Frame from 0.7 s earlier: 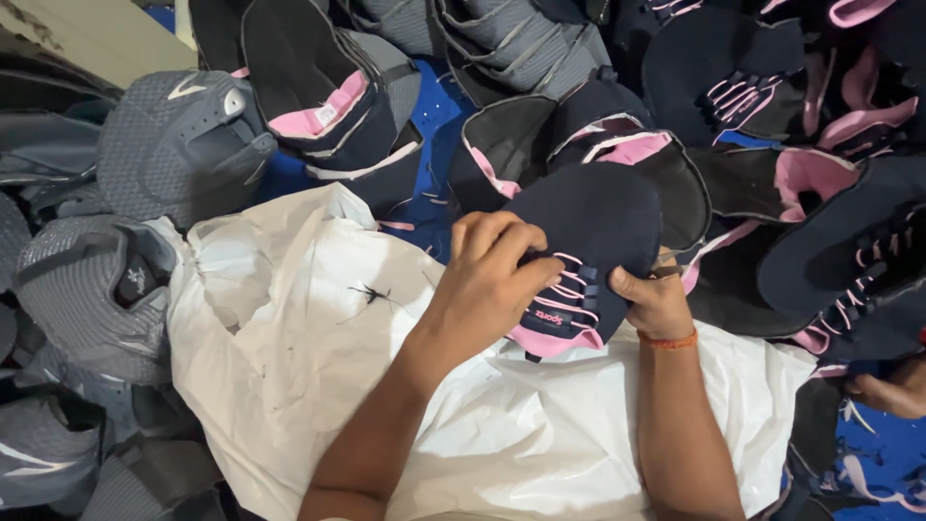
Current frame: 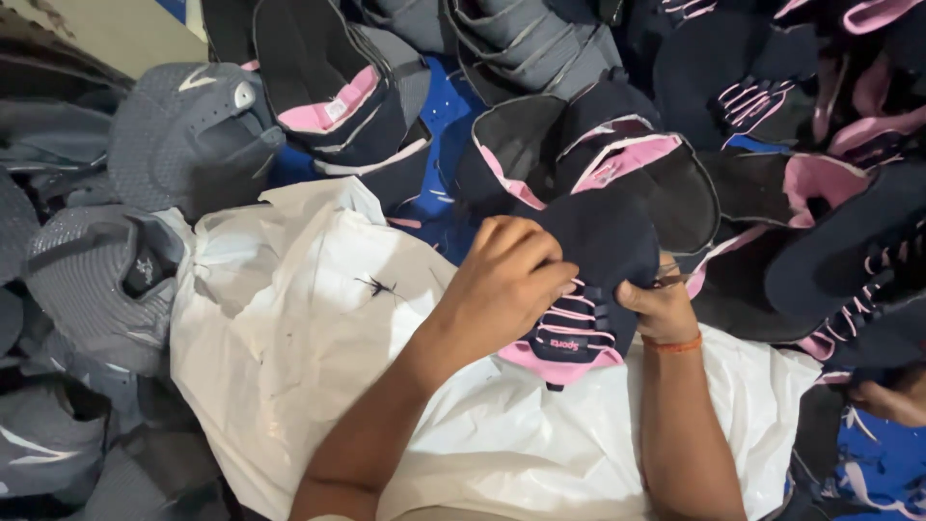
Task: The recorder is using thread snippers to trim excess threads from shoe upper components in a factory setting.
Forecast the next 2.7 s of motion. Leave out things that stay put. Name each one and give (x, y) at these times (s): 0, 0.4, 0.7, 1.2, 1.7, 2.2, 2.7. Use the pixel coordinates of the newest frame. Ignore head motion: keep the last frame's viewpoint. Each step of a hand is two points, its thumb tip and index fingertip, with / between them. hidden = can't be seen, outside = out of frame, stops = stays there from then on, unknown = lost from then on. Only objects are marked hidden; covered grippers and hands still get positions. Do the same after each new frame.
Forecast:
left hand: (569, 290)/(572, 274) (555, 253)/(545, 252) (562, 303)/(560, 289) (560, 288)/(558, 281) (550, 289)/(542, 285) (565, 315)/(566, 302) (535, 298)/(536, 298)

